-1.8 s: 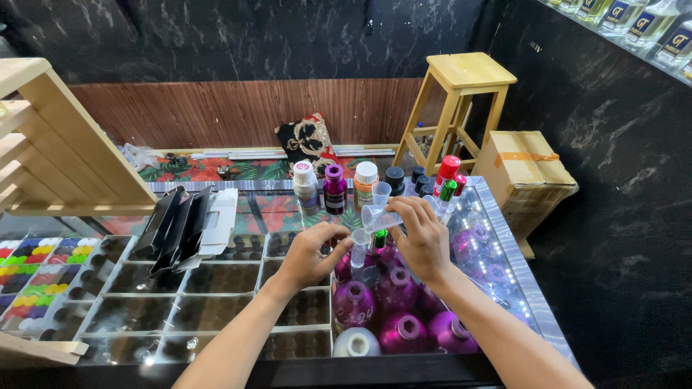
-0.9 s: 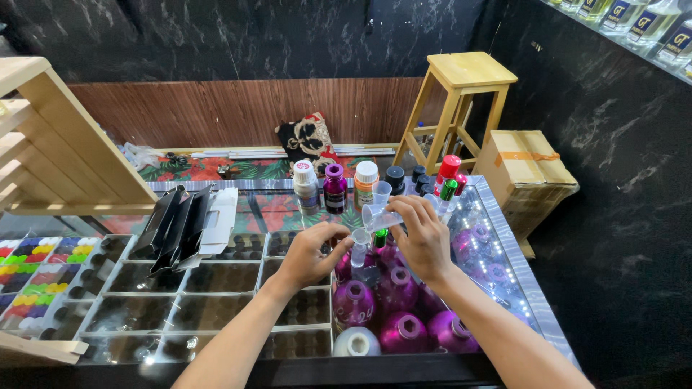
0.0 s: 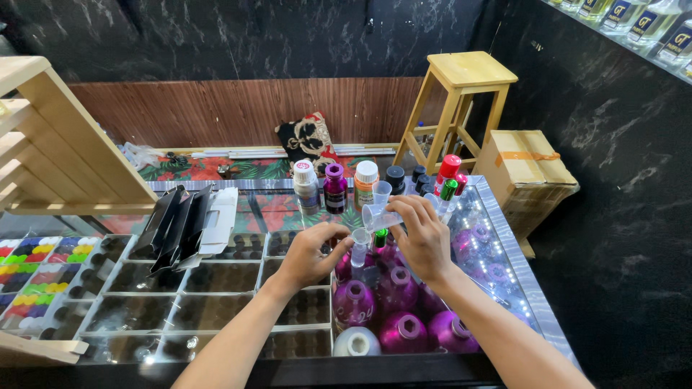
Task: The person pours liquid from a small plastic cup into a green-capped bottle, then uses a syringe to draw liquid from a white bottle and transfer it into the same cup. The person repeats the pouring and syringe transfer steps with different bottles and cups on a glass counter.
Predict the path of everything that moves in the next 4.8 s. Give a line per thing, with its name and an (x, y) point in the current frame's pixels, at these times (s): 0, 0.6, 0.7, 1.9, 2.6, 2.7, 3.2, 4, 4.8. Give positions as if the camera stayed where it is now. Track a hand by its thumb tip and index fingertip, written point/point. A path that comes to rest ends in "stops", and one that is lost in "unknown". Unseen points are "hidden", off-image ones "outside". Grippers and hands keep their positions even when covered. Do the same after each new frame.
large clear plastic measuring cup: (385, 217) (385, 217) (385, 218) (401, 204) (376, 217) (373, 218) (367, 221) stops
left hand: (352, 239)/(352, 237) (353, 239)/(352, 239) (353, 239)/(352, 239) (363, 264)/(356, 238) (359, 261)/(348, 248) (360, 262)/(349, 250) (361, 262)/(348, 250) (356, 263)/(353, 246) (353, 262)/(352, 246)
right hand: (389, 217)/(389, 209) (388, 216)/(387, 209) (388, 216)/(388, 209) (387, 213)/(406, 187) (368, 231)/(382, 200) (365, 233)/(378, 204) (378, 234)/(392, 200) (384, 225)/(382, 225) (402, 221)/(404, 223)

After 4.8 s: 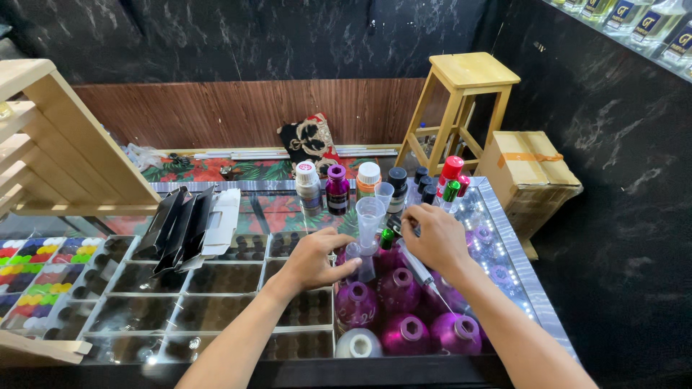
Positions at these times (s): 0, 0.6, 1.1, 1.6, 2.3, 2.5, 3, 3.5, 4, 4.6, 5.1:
large clear plastic measuring cup: (369, 221) (365, 221) (349, 218) stops
shiny green bottle cap: (387, 237) (378, 236) (367, 235) stops
silver spray pump with tube: hidden hidden hidden (383, 240) (381, 235) (382, 234) (365, 245) (368, 248) (367, 247) (368, 249) hidden
left hand: (355, 262)/(354, 247) (354, 263)/(356, 246) (353, 258)/(351, 242) (356, 261)/(354, 244) (355, 262)/(354, 244) (356, 262)/(355, 243) (359, 261)/(360, 245) (358, 263)/(361, 246) (357, 264)/(360, 247) (358, 266)/(361, 251) (371, 269)/(372, 271)
right hand: (404, 222)/(406, 224) (387, 244)/(382, 225) (380, 249)/(372, 229) (381, 249)/(379, 234) (390, 226)/(379, 228) (389, 222)/(384, 224) (365, 251)/(359, 236) (366, 260)/(369, 244) (361, 259)/(366, 242) (361, 258)/(370, 247) (362, 255)/(378, 261)

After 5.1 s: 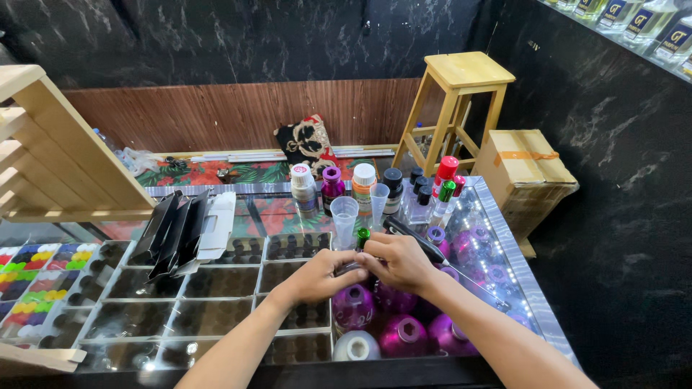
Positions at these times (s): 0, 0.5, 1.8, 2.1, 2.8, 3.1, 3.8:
small clear glass perfume bottle: (346, 268) (355, 267) (336, 255) (337, 254) (338, 259) (337, 261) (407, 229)
shiny green bottle cap: (362, 236) (362, 236) (373, 235) (366, 238) (360, 247) (357, 250) (422, 204)
left hand: (367, 271)/(368, 273) (372, 274)/(363, 259) (356, 262)/(348, 250) (355, 260)/(348, 248) (357, 267)/(349, 254) (356, 266)/(348, 255) (357, 266)/(346, 264)
right hand: (358, 256)/(374, 262) (363, 239)/(387, 261) (382, 235)/(374, 224) (373, 241)/(373, 222) (362, 250)/(368, 238) (359, 253)/(366, 240) (416, 207)/(416, 196)

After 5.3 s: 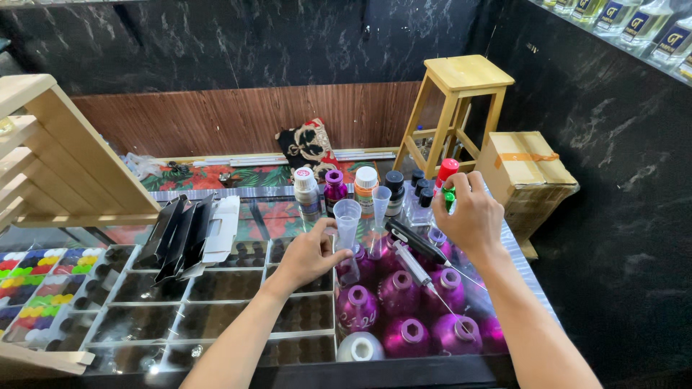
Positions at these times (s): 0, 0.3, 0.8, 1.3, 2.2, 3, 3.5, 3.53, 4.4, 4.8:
large clear plastic measuring cup: (347, 223) (347, 224) (340, 227) (309, 232) (332, 224) stops
white labelled metal bottle: (307, 198) (307, 198) (307, 198) (304, 196) (364, 249) (371, 258) stops
white screw cap with red logo: (304, 175) (304, 175) (304, 175) (302, 176) (370, 224) (374, 236) stops
left hand: (351, 255)/(337, 232) (347, 253)/(342, 235) (344, 252)/(331, 244) (322, 257)/(302, 254) (336, 254)/(324, 245) (390, 285)/(361, 253) (386, 277)/(378, 246) (385, 276)/(378, 245) (380, 276)/(372, 252) (384, 277)/(374, 251)
right hand: (441, 198)/(449, 189) (385, 230)/(389, 231) (368, 232)/(359, 220) (308, 198)/(305, 176) (362, 234)/(370, 211) (370, 244)/(381, 212) (365, 251)/(373, 225) (365, 251)/(373, 225) (376, 246)/(370, 221) (381, 245)/(378, 220)

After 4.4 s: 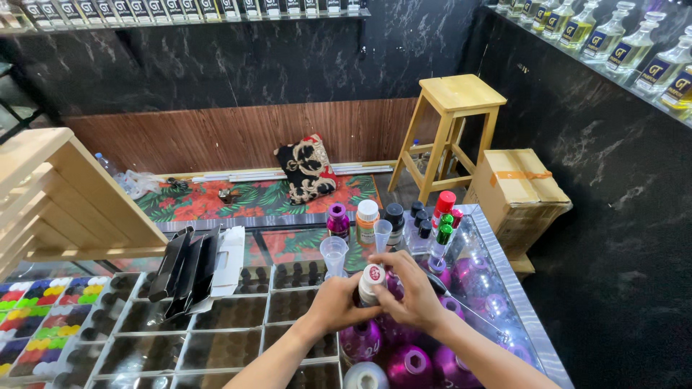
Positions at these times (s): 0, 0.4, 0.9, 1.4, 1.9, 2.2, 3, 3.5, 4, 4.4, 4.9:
white screw cap with red logo: (374, 276) (375, 274) (374, 275) (376, 275) (395, 262) (385, 264) hidden hidden hidden hidden hidden
left hand: (382, 309)/(373, 285) (385, 311)/(375, 283) (386, 312)/(374, 287) (387, 311)/(374, 287) (387, 312)/(371, 291) (383, 314)/(371, 290) (387, 321)/(372, 291) (389, 319)/(385, 285) (395, 319)/(382, 285) (390, 315)/(387, 279) (389, 317)/(388, 282)
right hand: (378, 285)/(371, 260) (383, 283)/(379, 258) (391, 284)/(374, 250) (388, 278)/(385, 249) (399, 274)/(391, 244) (384, 270)/(388, 265) (370, 287)/(372, 273) (385, 287)/(387, 274) (387, 279)/(399, 282) (385, 276)/(402, 280) (386, 279)/(406, 285)

